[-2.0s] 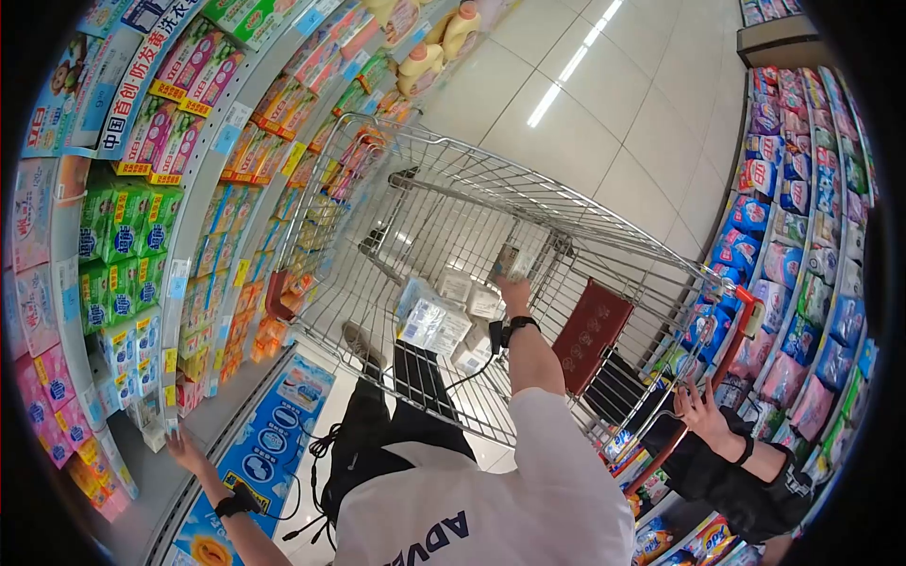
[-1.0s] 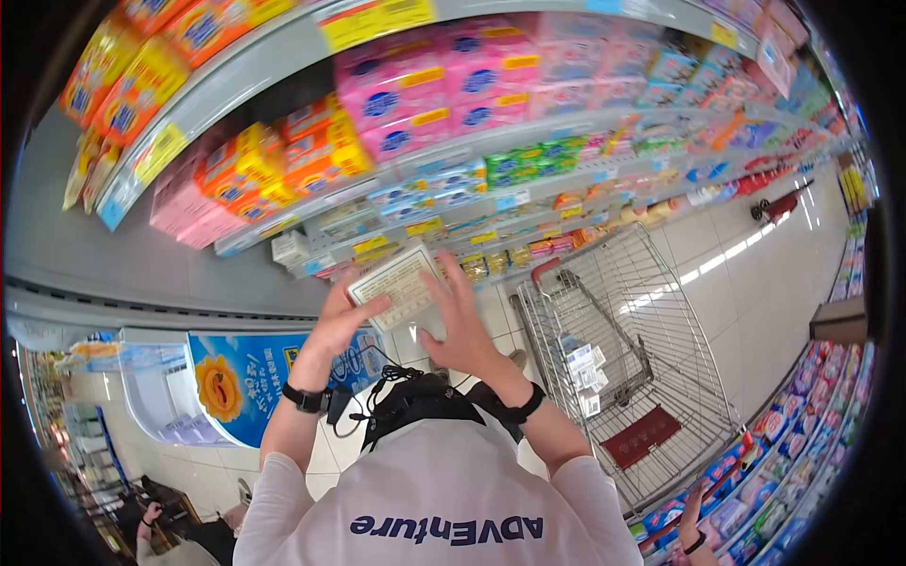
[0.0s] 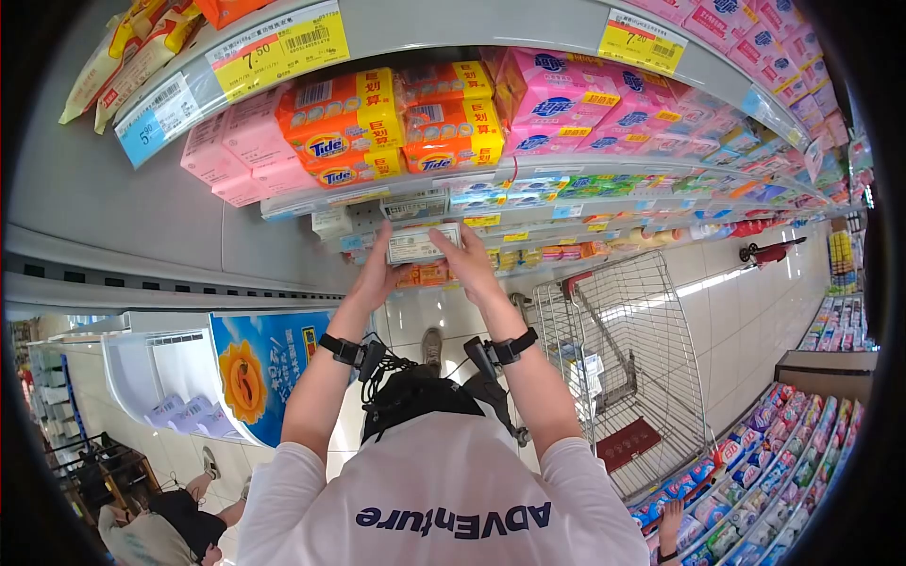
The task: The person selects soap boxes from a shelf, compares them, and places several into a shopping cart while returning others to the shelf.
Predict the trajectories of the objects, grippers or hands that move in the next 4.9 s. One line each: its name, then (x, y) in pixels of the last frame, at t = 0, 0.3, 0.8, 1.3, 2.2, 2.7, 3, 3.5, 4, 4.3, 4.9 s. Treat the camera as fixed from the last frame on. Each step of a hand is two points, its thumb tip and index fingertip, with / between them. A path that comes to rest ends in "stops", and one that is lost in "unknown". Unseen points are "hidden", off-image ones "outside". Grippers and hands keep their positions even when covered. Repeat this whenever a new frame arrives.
large pale soap multipack: (423, 242) (417, 220) (421, 209) (420, 207) (413, 203) stops
left hand: (388, 224)/(407, 225) (391, 212)/(389, 211) (393, 195)/(386, 198) (386, 186)/(392, 193) (380, 234)/(387, 250) (492, 280)/(489, 286) (500, 294)/(495, 299) (500, 313)/(495, 318) (486, 349)/(479, 350) (479, 359)/(473, 363) (517, 334)/(510, 323)
right hand: (433, 232)/(441, 224) (423, 221)/(437, 202) (418, 212)/(441, 194) (406, 233)/(446, 207) (668, 536)/(665, 509) outside (745, 555)/(708, 564) (670, 404)/(661, 399) (558, 399)/(565, 399) (564, 401)/(578, 402) (655, 386)/(661, 383)

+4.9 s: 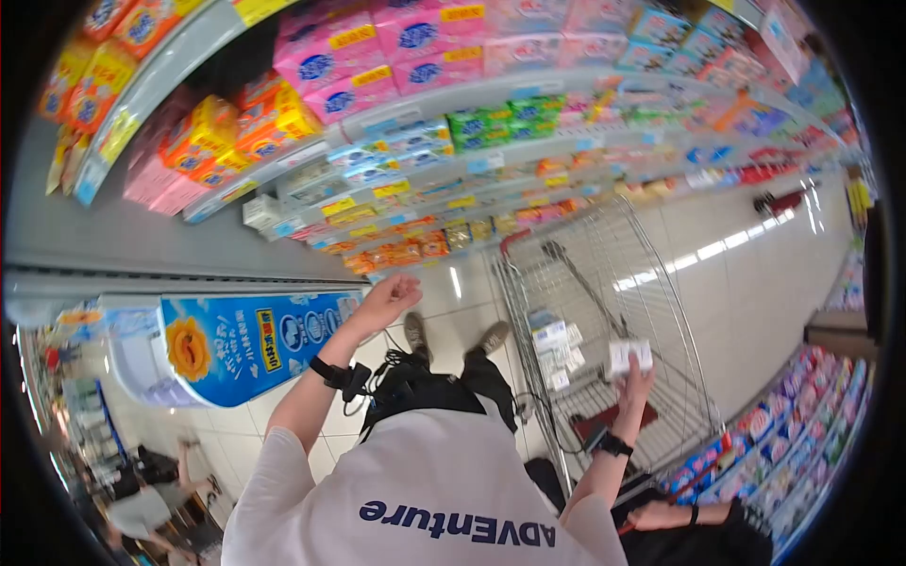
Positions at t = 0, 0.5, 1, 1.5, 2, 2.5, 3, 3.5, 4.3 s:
small white soap box: (638, 355) (394, 255) (268, 254) (255, 207) (270, 206) (247, 209) (247, 209) (247, 209) hidden
small white soap box: (619, 359) (368, 280) (244, 307) (255, 291) (257, 289) (250, 277) (260, 282) (268, 281) (249, 219)
left hand: (417, 296)/(416, 287) (380, 309)/(354, 253) (246, 308)/(245, 290) (254, 289)/(257, 279) (257, 288)/(261, 278) (235, 271)/(259, 257) (242, 294)/(261, 262) (269, 300)/(256, 268) (256, 252)/(239, 230)
right hand: (628, 356)/(640, 351) (401, 263)/(404, 246) (270, 265)/(285, 238) (274, 218)/(266, 191) (285, 216)/(282, 191) (257, 298)/(242, 256) (281, 290)/(252, 278) (282, 301)/(276, 267) (269, 217)/(267, 200)

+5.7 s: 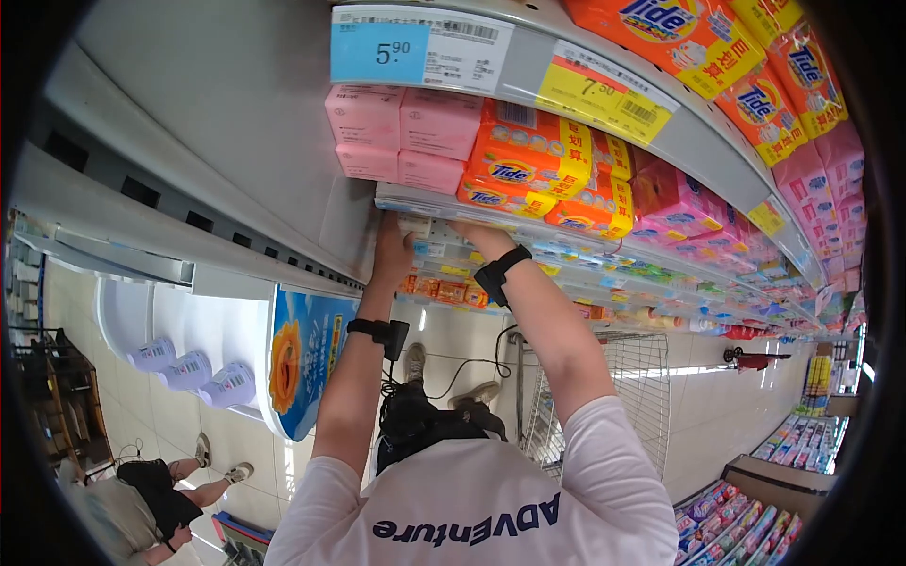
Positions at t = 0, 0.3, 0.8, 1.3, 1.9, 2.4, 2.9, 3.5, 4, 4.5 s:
small white soap box: hidden hidden hidden hidden (591, 447) (638, 423) (528, 385) (449, 374) (442, 286) (441, 222)
small white soap box: hidden hidden hidden hidden (581, 447) (624, 434) (426, 384) (397, 399) (385, 352) (378, 331)
left hand: (415, 233)/(402, 209) (414, 245)/(386, 208) (418, 303)/(404, 274) (456, 397)/(448, 371) (496, 412)/(495, 390) (609, 459)/(618, 410) (436, 388)/(432, 355) (388, 423)/(416, 367) (404, 379)/(399, 318) (400, 350)/(385, 307)
right hand: (440, 204)/(441, 187) (464, 283)/(461, 254) (612, 428)/(623, 426) (556, 441)/(586, 421) (582, 450)/(595, 445) (617, 451)/(642, 410) (524, 407)/(535, 359) (450, 395)/(438, 382) (429, 299)/(450, 254) (445, 237)/(448, 217)

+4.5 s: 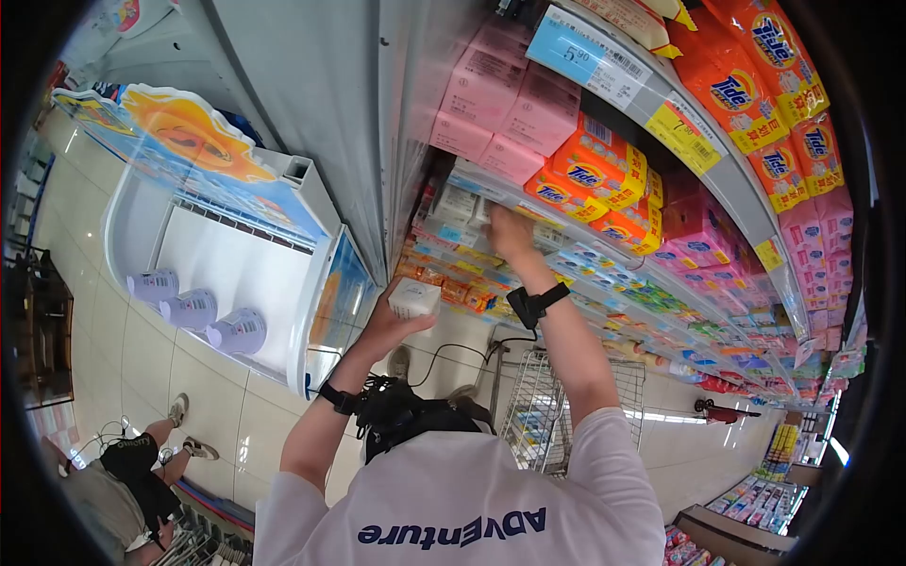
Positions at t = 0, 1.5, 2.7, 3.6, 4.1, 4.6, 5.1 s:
small white soap box: (415, 300) (463, 324) (560, 380) (507, 336) (479, 267) (455, 229) (451, 215)
small white soap box: hidden hidden (627, 439) (566, 383) (538, 316) (490, 243) (481, 228)
left hand: (435, 322)/(423, 280) (473, 322)/(462, 304) (564, 381)/(561, 362) (511, 339)/(508, 314) (485, 278)/(476, 248) (455, 244)/(450, 211) (446, 229)/(441, 193)
right hand: (485, 228)/(492, 210) (583, 417)/(590, 409) (632, 449)/(630, 432) (552, 414)/(574, 351) (531, 331)/(548, 294) (497, 261)/(496, 231) (489, 243)/(488, 220)

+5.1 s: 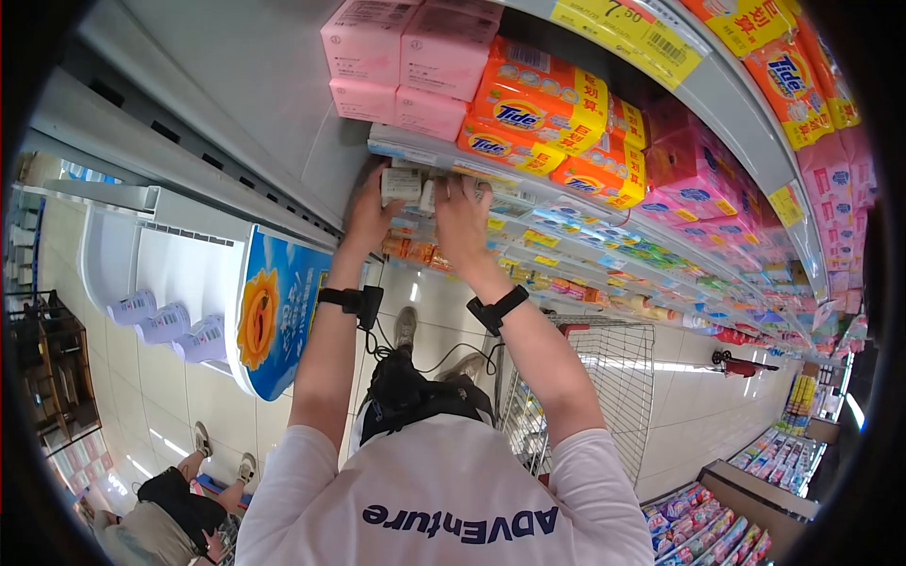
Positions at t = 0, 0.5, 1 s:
left hand: (400, 202)/(388, 164) (408, 186)/(397, 147) (411, 144)/(399, 129)

